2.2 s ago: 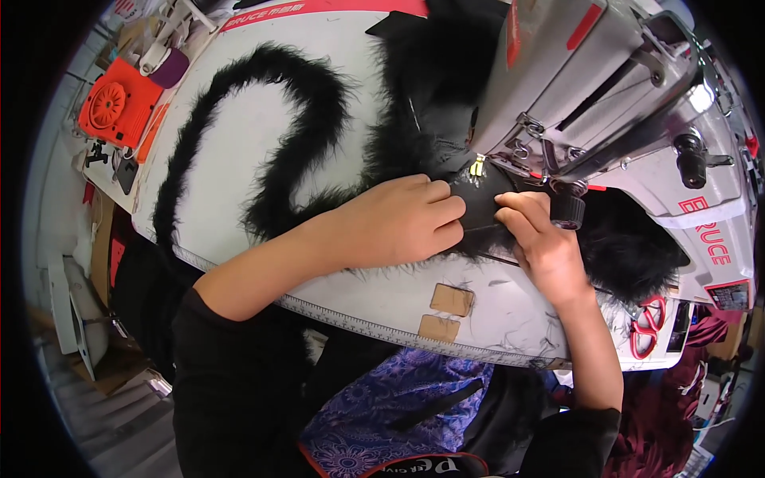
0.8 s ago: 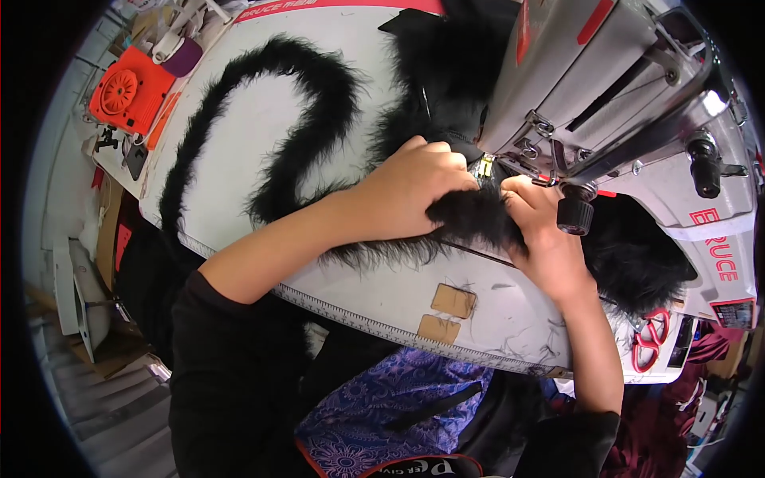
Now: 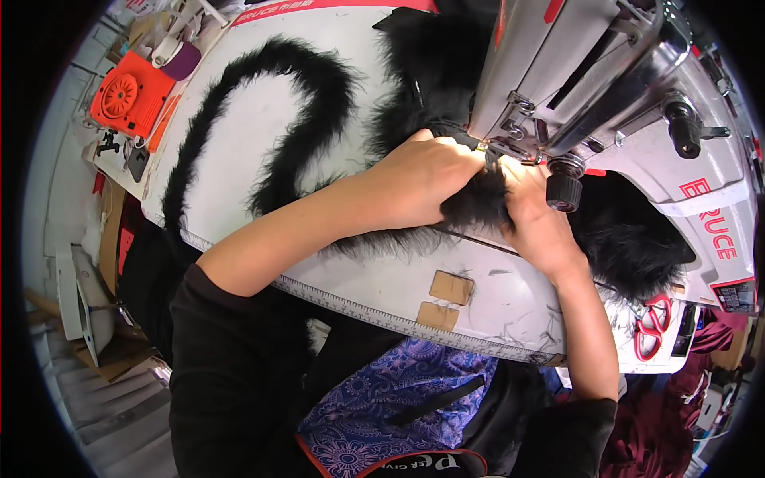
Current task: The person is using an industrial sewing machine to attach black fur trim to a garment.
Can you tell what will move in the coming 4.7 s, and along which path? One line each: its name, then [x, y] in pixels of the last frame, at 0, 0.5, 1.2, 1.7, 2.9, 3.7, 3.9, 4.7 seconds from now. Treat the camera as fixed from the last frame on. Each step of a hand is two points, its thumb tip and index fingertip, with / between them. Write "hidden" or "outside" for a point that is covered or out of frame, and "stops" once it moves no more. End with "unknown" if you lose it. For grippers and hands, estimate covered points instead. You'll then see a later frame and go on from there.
black fur-edged garment: [452, 119] [453, 133] [454, 129] [456, 116] [459, 113] [457, 114] [457, 116] [459, 138]
left hand: [440, 196]/[468, 174] [433, 206]/[452, 196] [425, 203]/[446, 194] [448, 183]/[461, 171] [453, 178]/[470, 164] [447, 177]/[457, 170] [442, 185]/[471, 179] [452, 210]/[482, 183]
right hand: [505, 217]/[493, 164] [519, 235]/[496, 201] [507, 231]/[480, 204] [532, 209]/[506, 180] [518, 216]/[495, 191] [531, 226]/[496, 195] [532, 223]/[503, 196] [521, 200]/[515, 178]

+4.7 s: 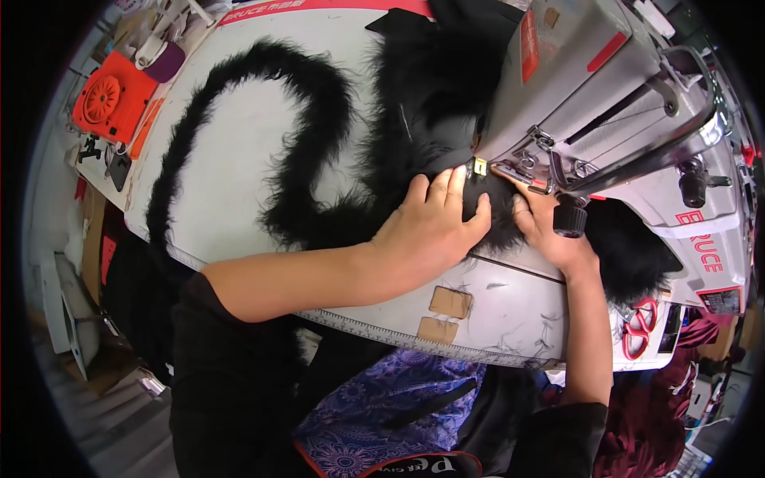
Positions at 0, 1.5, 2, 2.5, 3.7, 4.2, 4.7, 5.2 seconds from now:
black fur-edged garment: [452, 149] [451, 160] [450, 165] [449, 171] [450, 138] [446, 124] [449, 132] [445, 154]
long black fur trim: [311, 146] [301, 147] [304, 144] [303, 148] [315, 127] [309, 133] [309, 140] [308, 143]
left hand: [446, 223]/[476, 196] [414, 223]/[409, 228] [407, 233]/[447, 231] [414, 243]/[427, 240] [457, 162]/[443, 144] [445, 216]/[452, 162] [414, 201]/[435, 171] [412, 207]/[417, 201]
right hand: [512, 210]/[507, 189] [505, 238]/[490, 220] [501, 251]/[482, 229] [503, 254]/[490, 242] [495, 177]/[505, 192] [494, 207]/[491, 176] [488, 214]/[483, 193] [491, 239]/[467, 210]

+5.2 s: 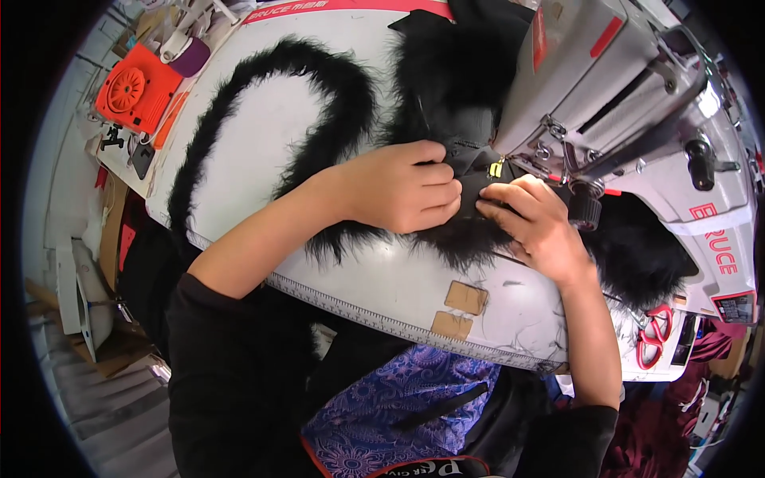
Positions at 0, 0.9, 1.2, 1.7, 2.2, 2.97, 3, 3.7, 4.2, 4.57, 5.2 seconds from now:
black fur-edged garment: [466, 151] [468, 150] [469, 151] [468, 152] [472, 144] [477, 132] [477, 131] [480, 124] stops
long black fur trim: [332, 136] [331, 135] [334, 133] [332, 131] [335, 128] [346, 123] stops
left hand: [433, 202]/[438, 196] [443, 214]/[457, 206] [434, 214]/[448, 206] [434, 218]/[448, 210] [449, 208]/[472, 201] [463, 191]/[477, 186] [463, 190]/[477, 186] [464, 190]/[477, 183] [468, 188]/[478, 182] [465, 189]/[474, 183] [467, 187]/[491, 178]
right hand: [510, 238]/[487, 207] [520, 251]/[495, 209] [520, 246]/[497, 207] [519, 246]/[498, 211] [534, 244]/[512, 197] [531, 229]/[511, 182] [531, 228]/[512, 181] [522, 222]/[515, 173] [507, 227]/[518, 189] [513, 222]/[515, 175] [521, 225]/[508, 173]

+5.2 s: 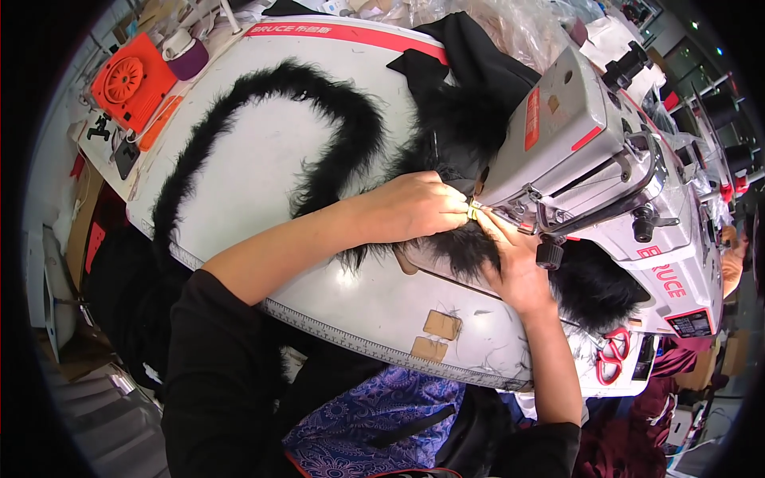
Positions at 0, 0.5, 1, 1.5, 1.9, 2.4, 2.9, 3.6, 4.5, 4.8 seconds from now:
black fur-edged garment: [459, 170] [458, 169] [452, 184] [450, 185] [453, 189] [446, 192] [431, 180] [439, 160] [450, 181] [457, 196]
long black fur trim: [342, 158] [342, 157] [339, 163] [341, 168] [346, 171] [341, 168] [350, 168] [350, 168] [350, 168] [333, 190]
left hand: [444, 226]/[465, 219] [446, 220]/[466, 212] [416, 253]/[453, 245] [427, 246]/[464, 239] [441, 259]/[456, 247] [398, 241]/[416, 237] [408, 230]/[437, 222] [419, 205]/[434, 201] [430, 230]/[448, 223] [427, 249]/[448, 236]
right hand: [488, 261]/[480, 215] [486, 258]/[481, 214] [501, 268]/[493, 227] [507, 256]/[491, 222] [497, 293]/[487, 254] [479, 281]/[475, 244] [468, 246]/[464, 225] [463, 227]/[464, 203] [508, 244]/[498, 220] [505, 253]/[490, 229]

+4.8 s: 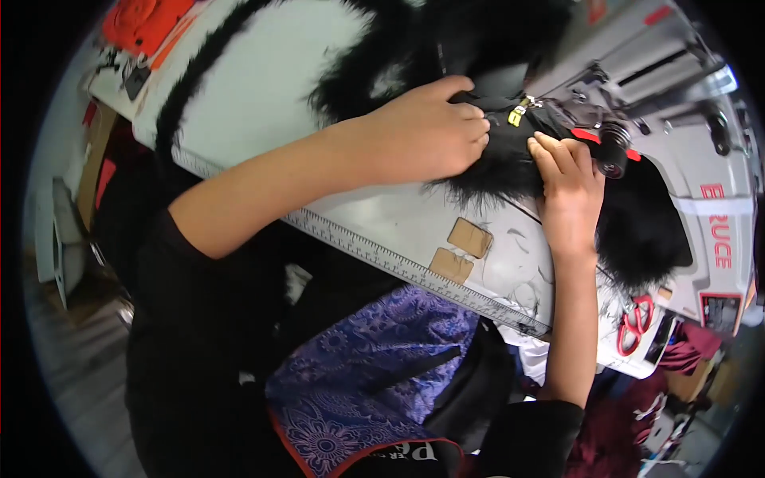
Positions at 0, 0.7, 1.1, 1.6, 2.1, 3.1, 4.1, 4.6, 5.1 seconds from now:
long black fur trim: [356, 69] [342, 80] [349, 68] [357, 64] [363, 58] [373, 65] [375, 56] [375, 56] [369, 58]
left hand: [458, 152]/[483, 143] [464, 164]/[482, 153] [457, 152]/[471, 145] [457, 149]/[473, 144] [454, 144]/[477, 137] [460, 163]/[467, 158] [449, 135]/[489, 139] [451, 152]/[475, 150] [472, 134]/[500, 109]
right hand: [544, 176]/[530, 144] [546, 182]/[528, 147] [544, 180]/[528, 148] [534, 181]/[518, 138] [542, 178]/[528, 138] [534, 204]/[530, 176] [531, 205]/[521, 151] [533, 210]/[520, 159] [540, 183]/[548, 143]

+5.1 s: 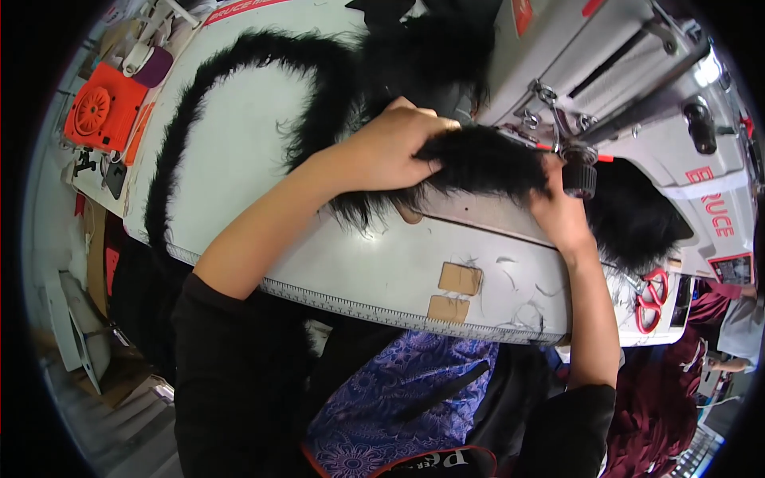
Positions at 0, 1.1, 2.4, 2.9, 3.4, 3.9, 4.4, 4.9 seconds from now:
left hand: [440, 169]/[461, 135] [431, 185]/[447, 180] [439, 187]/[454, 180] [430, 181]/[427, 176] [435, 184]/[429, 180] [448, 180]/[454, 173] [444, 182]/[433, 178] [430, 173]/[440, 165]
right hand: [522, 194]/[521, 149] [511, 213]/[497, 192] [512, 208]/[506, 193] [521, 207]/[505, 184] [518, 205]/[489, 175] [518, 205]/[490, 177] [513, 209]/[486, 182] [500, 207]/[482, 177]

